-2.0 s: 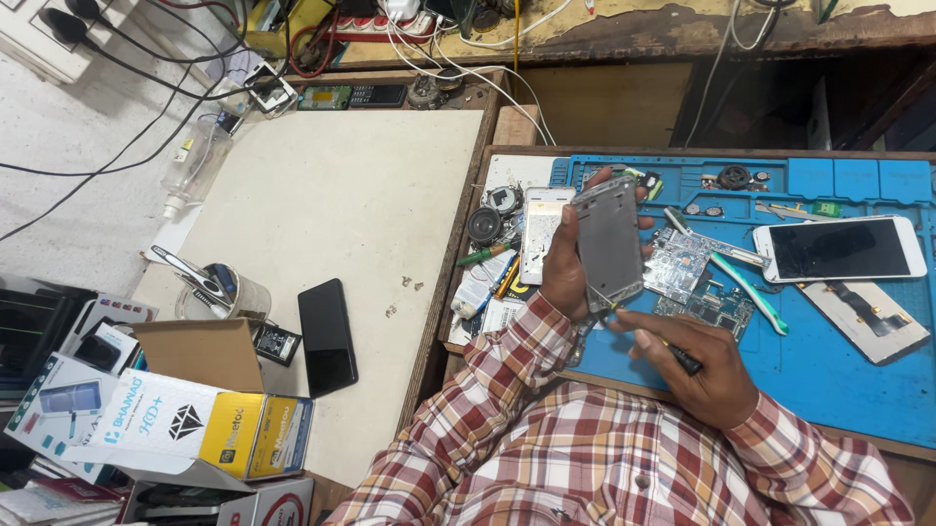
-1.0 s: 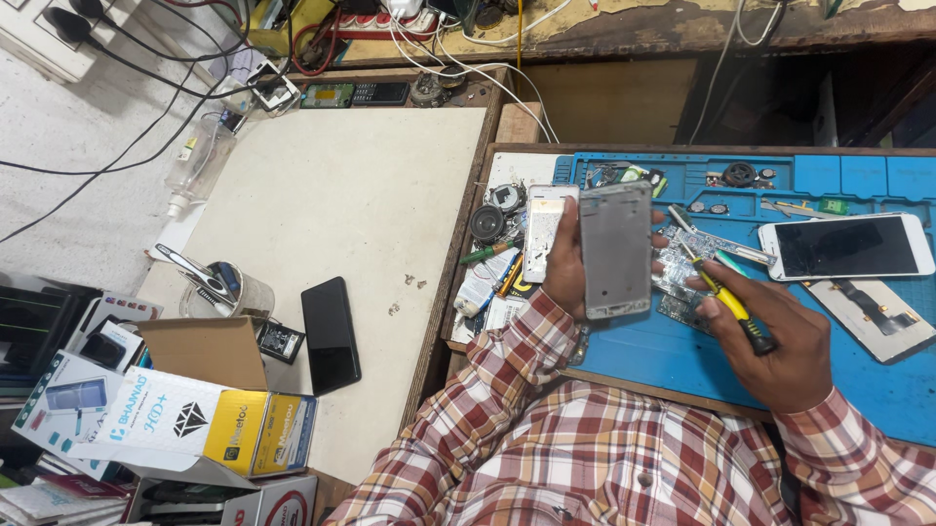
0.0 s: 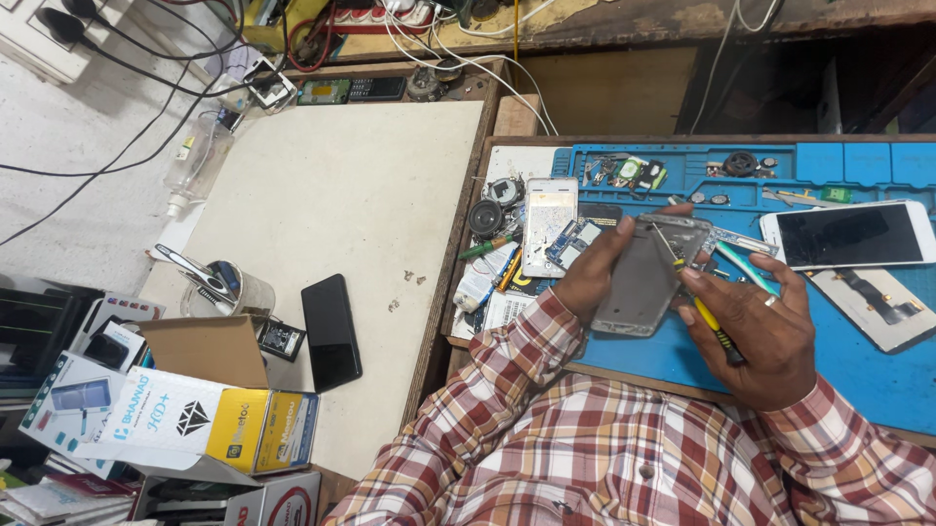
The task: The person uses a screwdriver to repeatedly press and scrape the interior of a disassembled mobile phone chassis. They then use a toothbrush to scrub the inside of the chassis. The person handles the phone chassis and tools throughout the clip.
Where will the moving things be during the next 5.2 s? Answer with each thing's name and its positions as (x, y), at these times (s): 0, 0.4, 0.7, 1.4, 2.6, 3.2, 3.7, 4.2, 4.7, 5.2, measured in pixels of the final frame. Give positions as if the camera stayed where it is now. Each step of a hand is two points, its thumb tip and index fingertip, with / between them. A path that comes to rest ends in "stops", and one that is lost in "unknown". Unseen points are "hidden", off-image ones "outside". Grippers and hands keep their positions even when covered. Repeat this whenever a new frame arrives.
gray metal phone chassis: (646, 276) (650, 280) (647, 277) (648, 277) (648, 278) (638, 274) (648, 262) (631, 264) (618, 254) (611, 246)
yellow and black screwdriver: (699, 304) (703, 301) (697, 304) (701, 303) (685, 300) (681, 287) (682, 284) (698, 276) (675, 309) (658, 340)
left hand: (622, 213)/(689, 212) (631, 219)/(692, 219) (622, 213)/(688, 213) (626, 216)/(688, 214) (629, 217)/(691, 211) (619, 206)/(685, 203) (616, 205)/(681, 200) (598, 211)/(647, 192) (588, 214)/(632, 182) (573, 204)/(623, 174)
right hand: (686, 312)/(687, 273) (690, 308)/(690, 272) (685, 313)/(685, 275) (686, 310)/(686, 272) (676, 304)/(674, 271) (672, 290)/(670, 254) (671, 292)/(666, 256) (686, 272)/(683, 243) (666, 306)/(663, 293) (642, 337)/(631, 322)

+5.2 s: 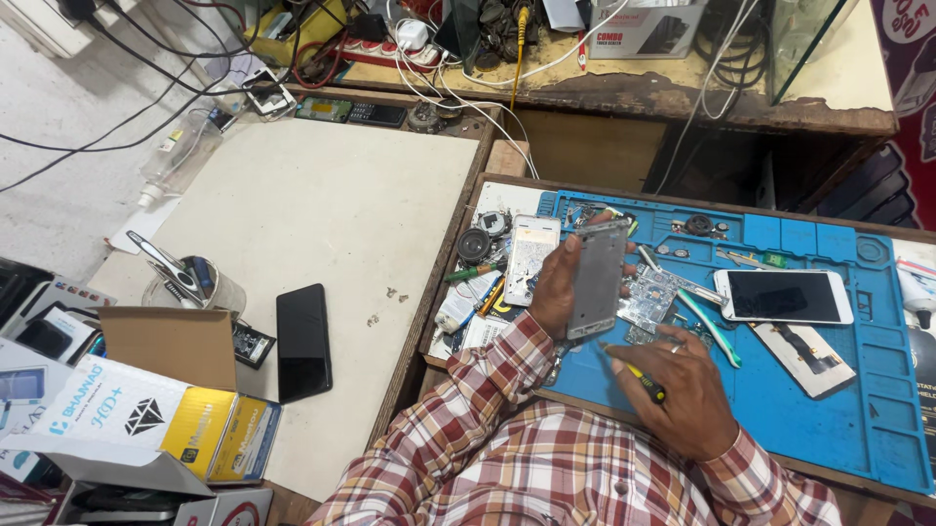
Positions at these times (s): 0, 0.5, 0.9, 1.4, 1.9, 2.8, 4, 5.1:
gray metal phone chassis: (597, 279) (616, 303) (622, 323) (626, 307) (624, 304) (617, 295) (596, 276) (571, 257)
yellow and black screwdriver: (633, 371) (644, 350) (693, 322) (710, 325) (685, 327) (698, 321) (623, 349) (661, 347)
left hand: (568, 236)/(612, 215) (590, 245)/(654, 251) (617, 264)/(653, 297) (606, 250)/(663, 256) (609, 256)/(657, 251) (596, 249)/(645, 240) (551, 243)/(604, 214) (516, 225)/(584, 212)
right hand: (619, 367)/(609, 353) (643, 345)/(618, 337) (694, 330)/(676, 306) (698, 320)/(697, 302) (675, 324)/(664, 306) (689, 314)/(680, 298) (615, 353)/(597, 333) (651, 342)/(639, 332)

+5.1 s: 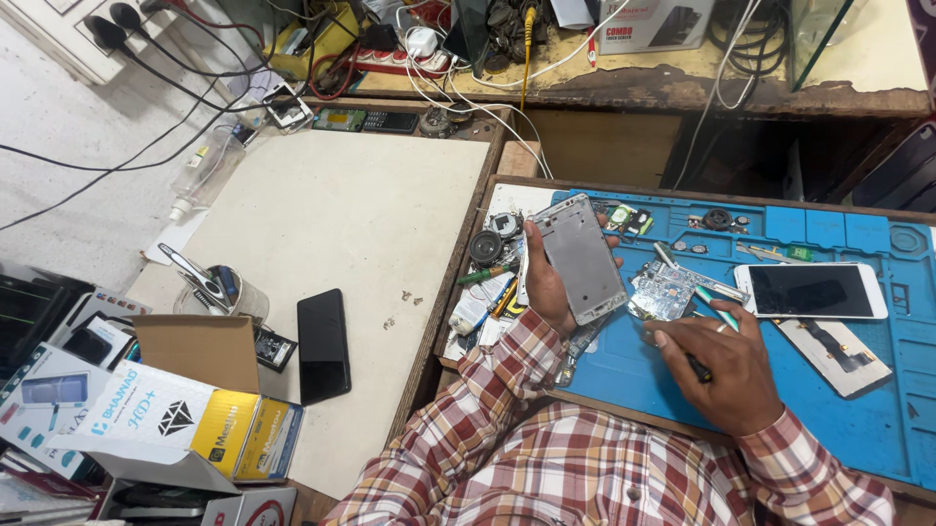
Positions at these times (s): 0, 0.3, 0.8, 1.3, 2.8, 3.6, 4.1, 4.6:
gray metal phone chassis: (579, 259) (609, 279) (583, 256) (588, 256) (646, 289) (657, 283) (666, 270) (675, 279)
yellow and black screwdriver: (674, 348) (688, 329) (678, 349) (672, 343) (707, 327) (715, 324) (726, 314) (732, 319)
left hand: (522, 227)/(591, 212) (555, 229)/(627, 229) (523, 229)/(589, 211) (526, 230)/(592, 209) (321, 181)/(343, 70) (141, 246)/(115, 118) unknown
right hand: (663, 342)/(650, 333) (677, 320)/(668, 306) (666, 342)/(655, 328) (659, 340)/(649, 329) (683, 324)/(677, 316) (689, 322)/(685, 315) (698, 316)/(697, 309) (709, 316)/(704, 310)

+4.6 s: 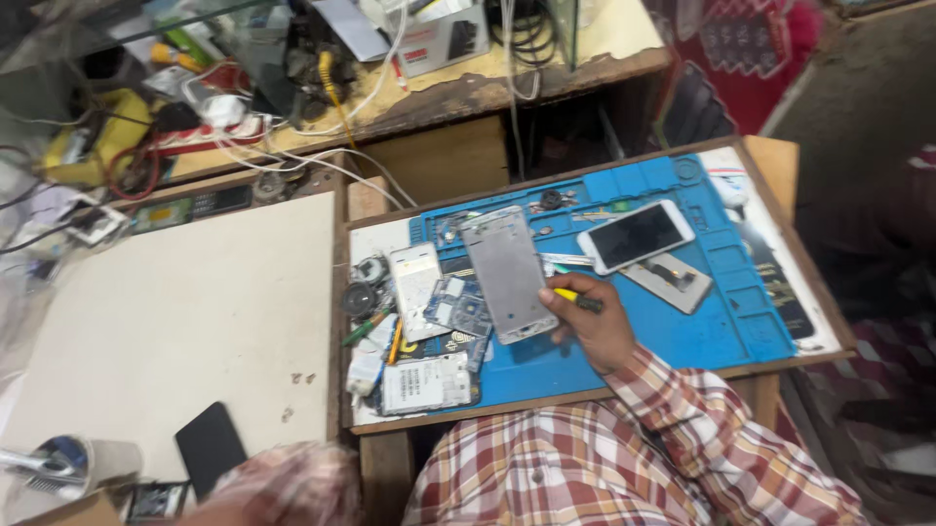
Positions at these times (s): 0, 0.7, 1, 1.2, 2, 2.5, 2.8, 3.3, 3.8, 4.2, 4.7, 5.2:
gray metal phone chassis: (509, 275) (492, 301) (449, 288) (443, 290) (466, 296) (489, 316) (491, 319) (488, 318) (488, 313) (470, 302) (439, 286) (438, 287)
yellow and black screwdriver: (563, 294) (554, 308) (547, 306) (529, 328) (526, 327) (547, 309) (530, 323) (547, 306) (511, 345) (498, 351) (515, 350) (541, 319)
right hand: (544, 298)/(541, 293) (528, 308)/(523, 312) (535, 305)/(521, 293) (522, 328)/(512, 300) (517, 330)/(505, 305) (534, 312)/(529, 285) (520, 325)/(512, 297) (535, 310)/(528, 283) (504, 350)/(492, 319) (495, 360)/(478, 331) (509, 354)/(492, 345) (532, 327)/(521, 315)

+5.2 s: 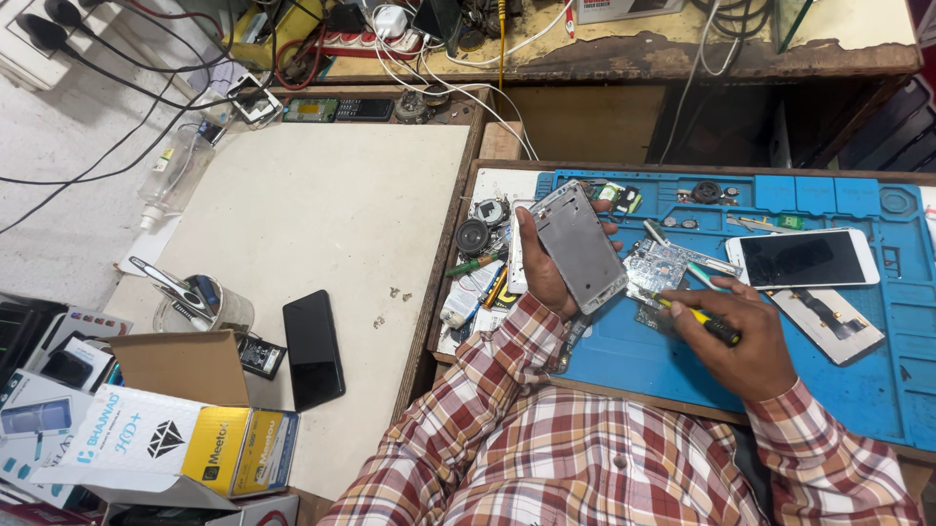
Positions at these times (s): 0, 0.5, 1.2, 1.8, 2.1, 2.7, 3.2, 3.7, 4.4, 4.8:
gray metal phone chassis: (578, 247) (612, 272) (628, 292) (617, 282) (613, 275) (633, 289) (632, 288) (633, 284) (628, 281) (622, 283)
yellow and black screwdriver: (684, 311) (675, 310) (652, 314) (706, 298) (705, 294) (692, 306) (690, 307) (669, 322) (687, 305) (695, 299)
left hand: (512, 215)/(586, 194) (558, 214)/(636, 212) (596, 242)/(654, 250) (594, 247)/(651, 228) (569, 225)/(646, 224) (611, 249)/(666, 238) (609, 251)/(665, 235) (618, 256)/(662, 227) (599, 237)/(668, 237) (588, 235)/(665, 239)
right hand: (672, 317)/(661, 300) (663, 310)/(664, 283) (643, 319)/(643, 292) (694, 289)/(689, 271) (692, 295)/(695, 271) (675, 306)/(681, 279) (678, 307)/(683, 279) (658, 326)/(660, 296) (674, 308)/(676, 280) (681, 302)/(686, 275)

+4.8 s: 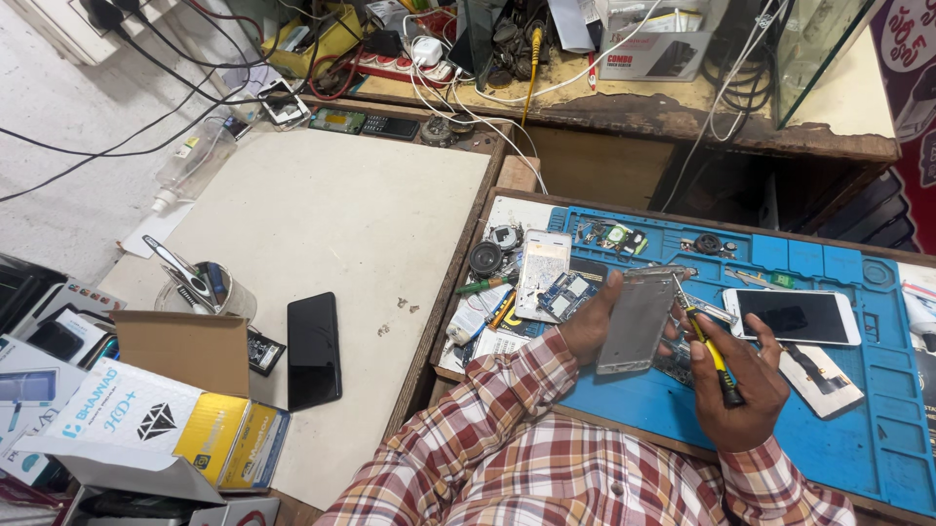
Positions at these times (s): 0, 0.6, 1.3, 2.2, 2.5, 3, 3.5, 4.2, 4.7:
yellow and black screwdriver: (709, 343) (708, 346) (685, 350) (671, 358) (664, 362) (683, 354) (720, 339) stops
left hand: (611, 270)/(681, 284) (609, 267)/(685, 280) (612, 267)/(669, 289) (613, 276)/(657, 300) (610, 276)/(654, 299) (614, 278)/(662, 304) (620, 278)/(678, 284) (601, 266)/(676, 278) (609, 272)/(681, 289)
right hand: (695, 344)/(702, 319) (693, 349)/(702, 323) (670, 353)/(681, 325) (656, 361)/(664, 330) (652, 367)/(654, 337) (670, 355)/(674, 329) (709, 339)/(711, 321) stops

